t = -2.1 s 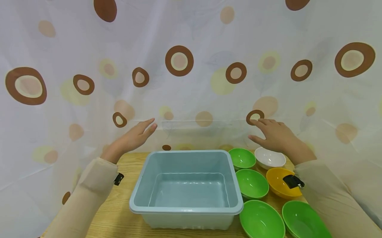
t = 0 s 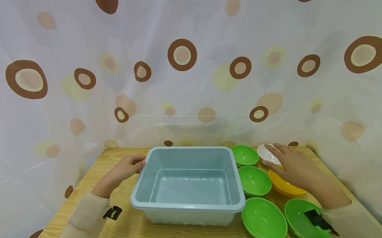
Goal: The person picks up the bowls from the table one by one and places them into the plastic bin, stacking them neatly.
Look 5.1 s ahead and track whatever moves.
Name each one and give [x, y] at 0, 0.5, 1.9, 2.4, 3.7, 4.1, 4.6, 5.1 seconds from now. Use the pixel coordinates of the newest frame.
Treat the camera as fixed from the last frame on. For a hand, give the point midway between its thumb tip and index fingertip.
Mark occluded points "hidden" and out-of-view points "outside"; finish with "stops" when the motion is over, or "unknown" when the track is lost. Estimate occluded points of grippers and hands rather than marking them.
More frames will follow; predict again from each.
green plastic bowl: [264, 218] [264, 218] [264, 218] [261, 218] [270, 211] [275, 198] [272, 183] [248, 163]
right hand: [266, 153] [264, 160] [254, 206] [254, 215] [267, 208] [272, 196] [267, 180] [244, 163]

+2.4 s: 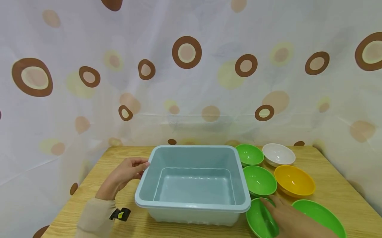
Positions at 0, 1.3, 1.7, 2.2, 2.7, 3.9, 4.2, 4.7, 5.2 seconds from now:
green plastic bowl: [267, 219] [276, 212] [281, 199] [278, 184] [254, 163] [199, 153] [193, 159] [191, 169] [193, 175]
right hand: [259, 216] [273, 209] [278, 197] [274, 181] [250, 163] [201, 152] [190, 157] [187, 167] [189, 173]

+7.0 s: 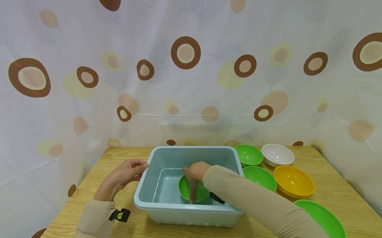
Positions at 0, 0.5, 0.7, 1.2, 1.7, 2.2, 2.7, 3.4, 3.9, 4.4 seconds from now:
right hand: [191, 181] [189, 180] [188, 176] [188, 162] [205, 156] [226, 153] [245, 154] [270, 164] [280, 169] [291, 180]

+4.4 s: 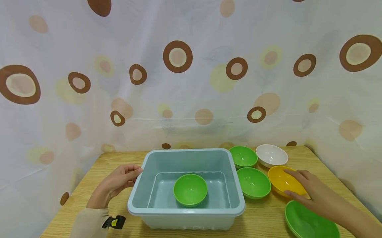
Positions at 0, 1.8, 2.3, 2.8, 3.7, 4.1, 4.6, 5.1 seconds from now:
green plastic bowl: [312, 221] hidden hidden [306, 219] [290, 196] [277, 184] [260, 173] [241, 167]

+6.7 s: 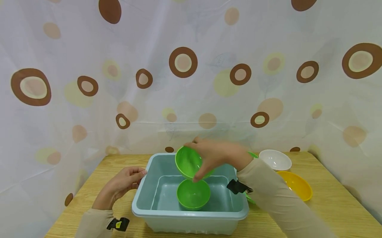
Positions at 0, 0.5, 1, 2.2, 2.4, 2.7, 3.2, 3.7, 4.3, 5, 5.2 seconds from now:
green plastic bowl: [192, 163] [188, 174] [190, 181] [193, 191] stops
right hand: [193, 160] [187, 171] [187, 177] [189, 187] [189, 188] [189, 189] [188, 189] [186, 181] [190, 163] [220, 141] [232, 138]

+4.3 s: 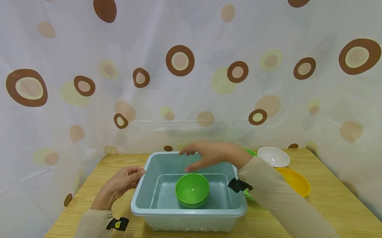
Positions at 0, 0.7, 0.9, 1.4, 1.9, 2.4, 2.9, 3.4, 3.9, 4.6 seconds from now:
green plastic bowl: [251, 195] [251, 195] [251, 195] [251, 195] [251, 195] [251, 195] [260, 188] [259, 188] [260, 188] [260, 183]
right hand: [188, 161] [218, 139] [229, 136] [246, 143] [251, 156] [248, 170] [249, 179] [248, 181] [249, 181] [251, 176]

